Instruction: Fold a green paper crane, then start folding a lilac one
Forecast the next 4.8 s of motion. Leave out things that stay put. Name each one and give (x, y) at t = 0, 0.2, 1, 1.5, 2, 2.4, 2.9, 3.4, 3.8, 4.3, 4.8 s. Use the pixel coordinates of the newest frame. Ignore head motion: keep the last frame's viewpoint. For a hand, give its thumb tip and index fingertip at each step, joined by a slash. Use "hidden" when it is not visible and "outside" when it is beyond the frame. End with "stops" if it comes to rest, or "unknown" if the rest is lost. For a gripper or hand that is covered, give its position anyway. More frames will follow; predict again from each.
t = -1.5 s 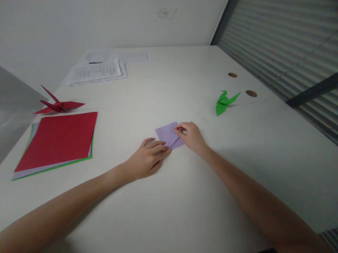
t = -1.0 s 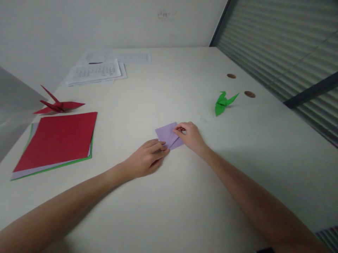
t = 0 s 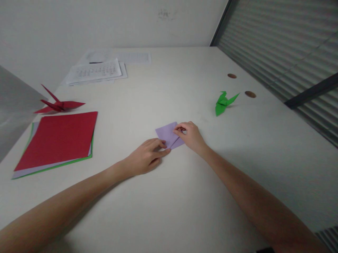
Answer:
left hand: (159, 156)/(171, 153) (160, 157)/(173, 153) (159, 157)/(174, 152) (159, 157)/(174, 153) (160, 157)/(174, 153) (160, 157)/(173, 152) (163, 158)/(173, 151) (162, 145)/(171, 149) (174, 151)/(172, 148) (173, 150)/(177, 146) (171, 149)/(177, 146)
right hand: (174, 131)/(174, 131) (174, 130)/(174, 131) (174, 129)/(173, 131) (174, 130)/(174, 131) (174, 130)/(174, 131) (173, 129)/(174, 131) (173, 130)/(174, 131) (173, 130)/(173, 131) (173, 130)/(173, 131) (174, 130)/(174, 131) (185, 134)/(177, 134)

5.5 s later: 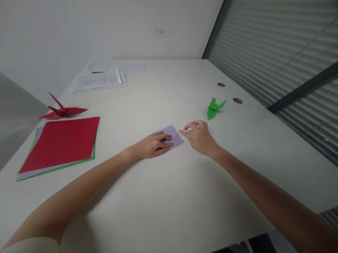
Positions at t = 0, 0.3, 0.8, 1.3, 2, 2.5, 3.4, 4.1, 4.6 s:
folded lilac origami paper: (171, 138) (171, 138) (174, 139) (176, 142) (177, 145) (179, 148) stops
left hand: (169, 150)/(174, 147) (168, 149)/(174, 147) (172, 154)/(171, 145) (174, 160)/(174, 149) stops
right hand: (188, 135)/(176, 134) (187, 136)/(177, 136) (182, 145)/(176, 145) (178, 157)/(174, 153) (180, 156)/(175, 154) (185, 143)/(183, 137) (182, 141)/(179, 139) (179, 147)/(171, 143) (178, 149)/(172, 144)

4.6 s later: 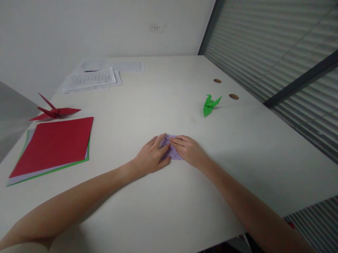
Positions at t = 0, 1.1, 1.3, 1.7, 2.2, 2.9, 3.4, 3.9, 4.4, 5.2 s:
right hand: (174, 147)/(167, 143) (173, 147)/(166, 144) (174, 147)/(167, 143) (174, 147)/(167, 143) (174, 146)/(166, 144) (180, 150)/(167, 144) (181, 153)/(169, 149) stops

